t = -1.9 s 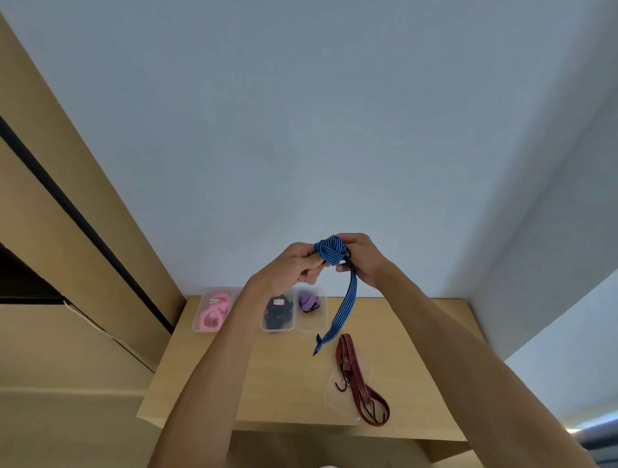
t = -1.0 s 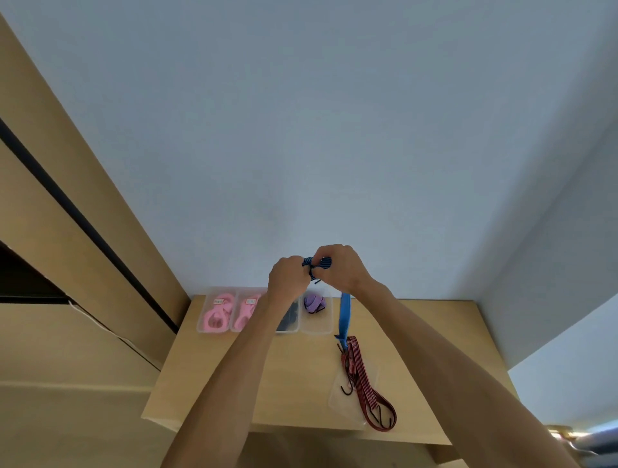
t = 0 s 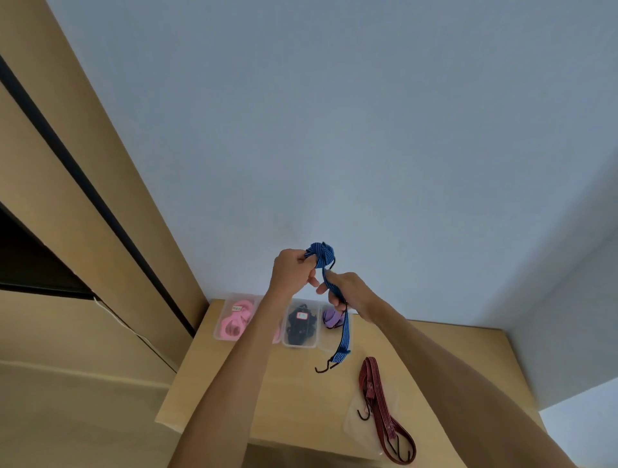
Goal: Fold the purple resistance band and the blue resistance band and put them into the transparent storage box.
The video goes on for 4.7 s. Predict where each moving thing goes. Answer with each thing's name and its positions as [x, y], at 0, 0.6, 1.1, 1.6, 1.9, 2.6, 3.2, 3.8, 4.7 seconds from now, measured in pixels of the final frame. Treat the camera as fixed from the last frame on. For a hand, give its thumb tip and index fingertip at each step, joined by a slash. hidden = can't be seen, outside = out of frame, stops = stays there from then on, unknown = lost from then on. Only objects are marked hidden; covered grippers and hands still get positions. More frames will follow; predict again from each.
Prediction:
blue striped resistance band: [322, 257] [332, 280] [342, 265] [317, 256] [318, 258] [324, 266] [323, 262] [324, 267] [329, 270]
left hand: [311, 261]/[313, 273] [317, 278]/[314, 288] [334, 269]/[338, 277] [306, 265]/[313, 271] [307, 265]/[312, 275] [316, 266]/[317, 276] [313, 260]/[310, 271] [315, 266]/[311, 276] [319, 264]/[318, 270]
right hand: [325, 274]/[322, 295] [339, 269]/[335, 270] [342, 273]/[330, 273] [329, 278]/[333, 275] [333, 274]/[355, 262] [326, 261]/[322, 268] [335, 261]/[327, 262] [335, 259]/[325, 257] [327, 264]/[329, 254]

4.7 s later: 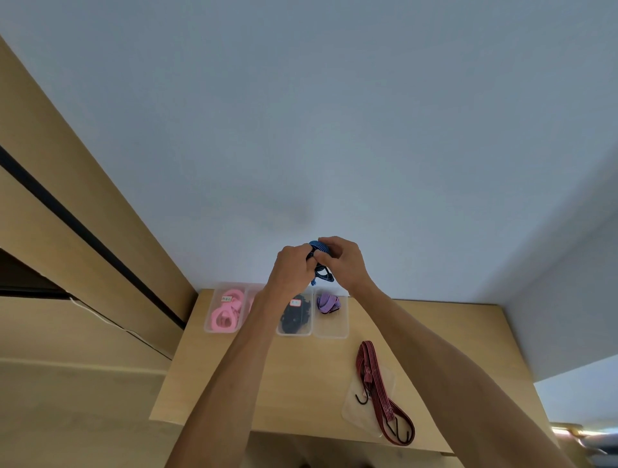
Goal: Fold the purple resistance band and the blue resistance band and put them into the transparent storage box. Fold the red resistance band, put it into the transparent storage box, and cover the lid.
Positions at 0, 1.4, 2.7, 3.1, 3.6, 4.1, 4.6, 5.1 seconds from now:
blue striped resistance band: [321, 261] [339, 293] [332, 317] stops
left hand: [309, 254]/[309, 261] [331, 290]/[333, 281] [324, 321]/[327, 315] [325, 318]/[322, 313] [325, 323]/[318, 304] [329, 319]/[322, 304] [326, 313]/[323, 302] [319, 313]/[324, 300]
right hand: [318, 254]/[319, 243] [340, 298]/[345, 278] [333, 323]/[337, 314] [332, 318]/[333, 317] [337, 321]/[337, 321] [339, 321]/[340, 318] [339, 320]/[341, 311] [347, 325]/[343, 306]

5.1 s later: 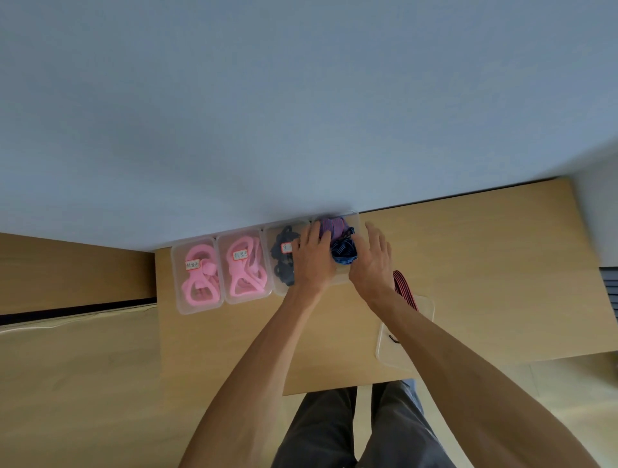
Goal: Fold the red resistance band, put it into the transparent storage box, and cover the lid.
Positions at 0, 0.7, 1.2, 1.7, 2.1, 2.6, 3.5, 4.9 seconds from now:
red striped resistance band: [404, 290] [404, 290] [404, 290] [404, 290] [404, 290] [394, 308] [427, 299] [399, 177]
left hand: [326, 257]/[327, 235] [318, 264]/[318, 238] [322, 262]/[323, 241] [324, 259]/[322, 245] [358, 272]/[363, 279] [408, 330]/[400, 330] [409, 315]/[409, 311] [469, 303]/[498, 313]
right hand: [367, 265]/[356, 240] [345, 259]/[347, 255] [355, 266]/[344, 239] [363, 263]/[362, 244] [403, 278]/[398, 256] [440, 340]/[434, 320] [480, 318]/[485, 292] [505, 269]/[488, 263]

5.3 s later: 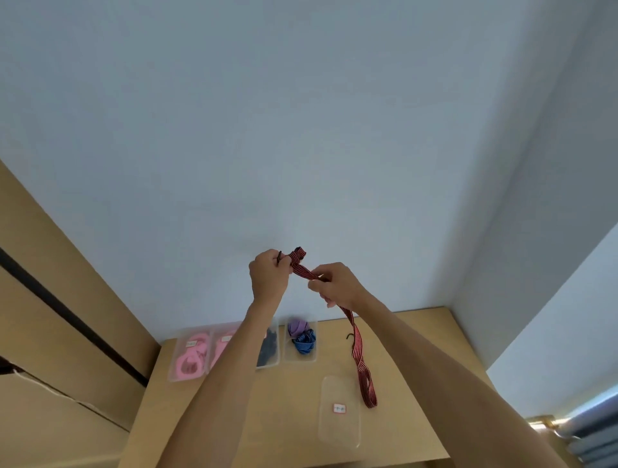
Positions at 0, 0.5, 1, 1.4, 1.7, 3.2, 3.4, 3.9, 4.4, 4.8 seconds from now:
red striped resistance band: [301, 264] [323, 266] [306, 293] [325, 289] [328, 282] [323, 269] [310, 282] [322, 291] [325, 268] [302, 258]
left hand: [282, 261]/[285, 270] [311, 266]/[316, 270] [293, 290]/[290, 300] [311, 286]/[314, 296] [314, 278]/[317, 283] [307, 267]/[311, 274] [295, 276]/[288, 289] [311, 283]/[305, 294] [313, 266]/[318, 274] [286, 259]/[292, 269]
right hand: [311, 284]/[309, 285] [326, 270]/[315, 270] [310, 289]/[305, 285] [321, 274]/[319, 278] [324, 287]/[313, 289] [323, 279]/[318, 289] [318, 305]/[318, 309] [315, 282]/[320, 276] [327, 256]/[325, 271] [310, 284]/[313, 294]

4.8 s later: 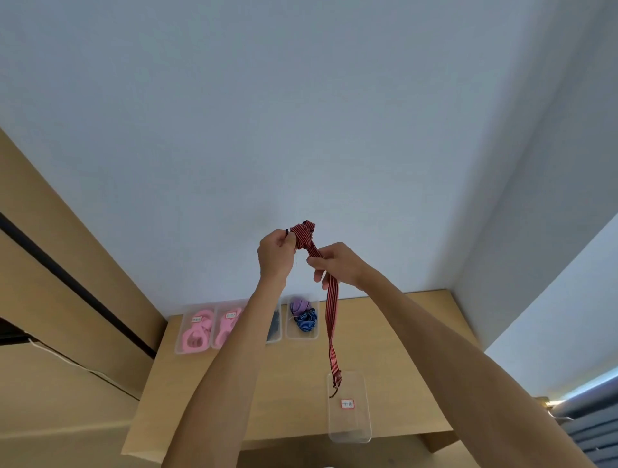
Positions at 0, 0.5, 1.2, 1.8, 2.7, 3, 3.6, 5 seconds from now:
red striped resistance band: [304, 236] [317, 261] [331, 250] [318, 237] [337, 268] [335, 265] [330, 271] [329, 235]
left hand: [289, 237]/[295, 247] [300, 253]/[296, 262] [323, 252]/[325, 256] [303, 241]/[310, 246] [326, 266]/[326, 275] [322, 262]/[320, 272] [312, 266]/[312, 273] [319, 238]/[327, 238]
right hand: [312, 261]/[315, 271] [327, 259]/[322, 254] [334, 251]/[319, 248] [326, 252]/[324, 263] [337, 248]/[335, 253] [341, 243]/[346, 258] [329, 254]/[326, 250] [332, 249]/[321, 250]

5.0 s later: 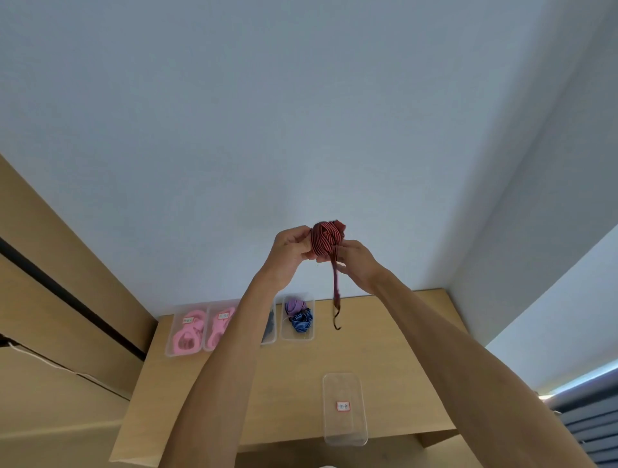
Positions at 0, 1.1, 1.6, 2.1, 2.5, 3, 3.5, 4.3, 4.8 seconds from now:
red striped resistance band: [327, 237] [318, 270] [331, 272] [331, 250] [329, 237] [311, 235] [335, 261] [350, 253] [343, 250]
left hand: [317, 240]/[325, 241] [303, 264]/[303, 275] [313, 272]/[316, 279] [317, 251]/[325, 259] [321, 242]/[324, 248] [306, 244]/[310, 246] [326, 266]/[329, 273] [335, 253]/[339, 261] [327, 249]/[333, 256]
right hand: [330, 251]/[318, 254] [326, 263]/[314, 261] [329, 251]/[329, 254] [336, 251]/[328, 250] [338, 247]/[334, 254] [329, 259]/[327, 258] [344, 236]/[337, 233] [339, 256]/[337, 256] [349, 244]/[338, 239]

